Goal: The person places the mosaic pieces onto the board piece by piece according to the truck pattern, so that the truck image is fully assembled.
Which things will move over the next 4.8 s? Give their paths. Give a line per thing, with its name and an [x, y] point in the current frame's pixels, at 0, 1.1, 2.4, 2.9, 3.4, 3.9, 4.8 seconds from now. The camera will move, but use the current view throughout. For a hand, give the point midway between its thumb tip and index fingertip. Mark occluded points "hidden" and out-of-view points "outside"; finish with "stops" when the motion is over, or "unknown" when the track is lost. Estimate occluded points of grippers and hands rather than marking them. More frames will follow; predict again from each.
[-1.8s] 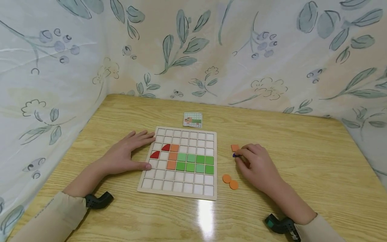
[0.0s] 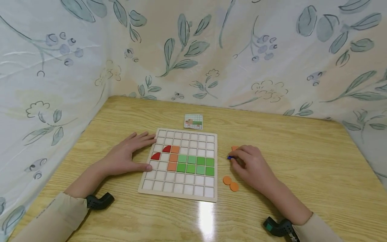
blue semicircle mosaic piece: [230, 157] [205, 154] [169, 157] [163, 156] [163, 158] stops
right hand: [232, 159] [206, 156] [169, 158] [163, 158] [163, 159] [162, 160] [175, 158]

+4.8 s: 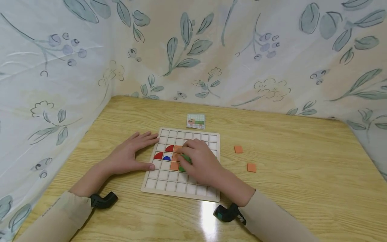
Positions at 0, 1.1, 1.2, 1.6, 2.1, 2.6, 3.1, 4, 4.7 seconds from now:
orange square mosaic piece: [238, 149] [238, 149] [238, 149] [238, 149] [238, 149] [238, 150] [238, 150] [221, 154] [205, 158]
right hand: [178, 156] [220, 153] [224, 153] [238, 153] [240, 151] [239, 151] [238, 151] [221, 156] [204, 159]

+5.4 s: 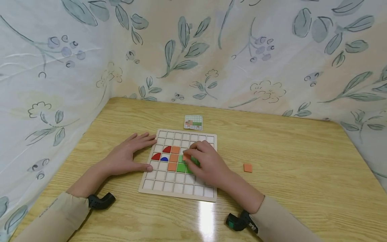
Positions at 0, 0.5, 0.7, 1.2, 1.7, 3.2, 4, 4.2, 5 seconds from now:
orange square mosaic piece: [186, 158] [174, 159] [168, 160] [162, 164] stops
right hand: [185, 158] [172, 161] [166, 162] [161, 166] [161, 167] [174, 164] [193, 165] [200, 165] [225, 165]

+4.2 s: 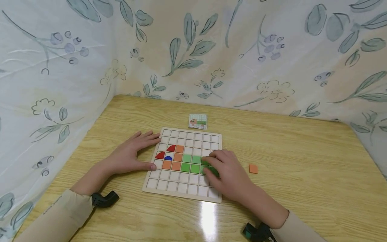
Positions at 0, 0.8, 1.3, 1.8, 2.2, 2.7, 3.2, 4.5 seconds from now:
orange square mosaic piece: [253, 169] [253, 169] [253, 169] [253, 168] [253, 167] [251, 166] [248, 165] [220, 161]
right hand: [205, 166] [230, 167] [248, 167] [254, 170] [254, 170] [252, 168] [250, 167] [220, 164]

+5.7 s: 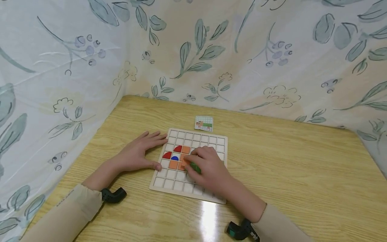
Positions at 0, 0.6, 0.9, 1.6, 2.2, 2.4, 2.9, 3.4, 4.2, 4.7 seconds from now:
orange square mosaic piece: [184, 164] [169, 164] [165, 163] stops
right hand: [185, 164] [169, 164] [164, 163] [163, 166] [164, 168] [164, 168] [176, 172] [200, 171] [224, 174] [231, 181]

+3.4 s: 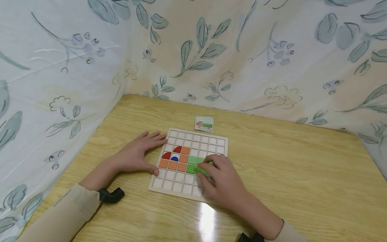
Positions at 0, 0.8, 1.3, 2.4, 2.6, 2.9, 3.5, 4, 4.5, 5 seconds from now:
orange round mosaic piece: [235, 184] [235, 184] [235, 184] [234, 185] [234, 185] [233, 185] [227, 182] [212, 184] [208, 183] [209, 182]
right hand: [200, 172] [224, 175] [231, 182] [232, 186] [233, 186] [231, 185] [224, 183] [210, 185] [207, 184] [207, 184]

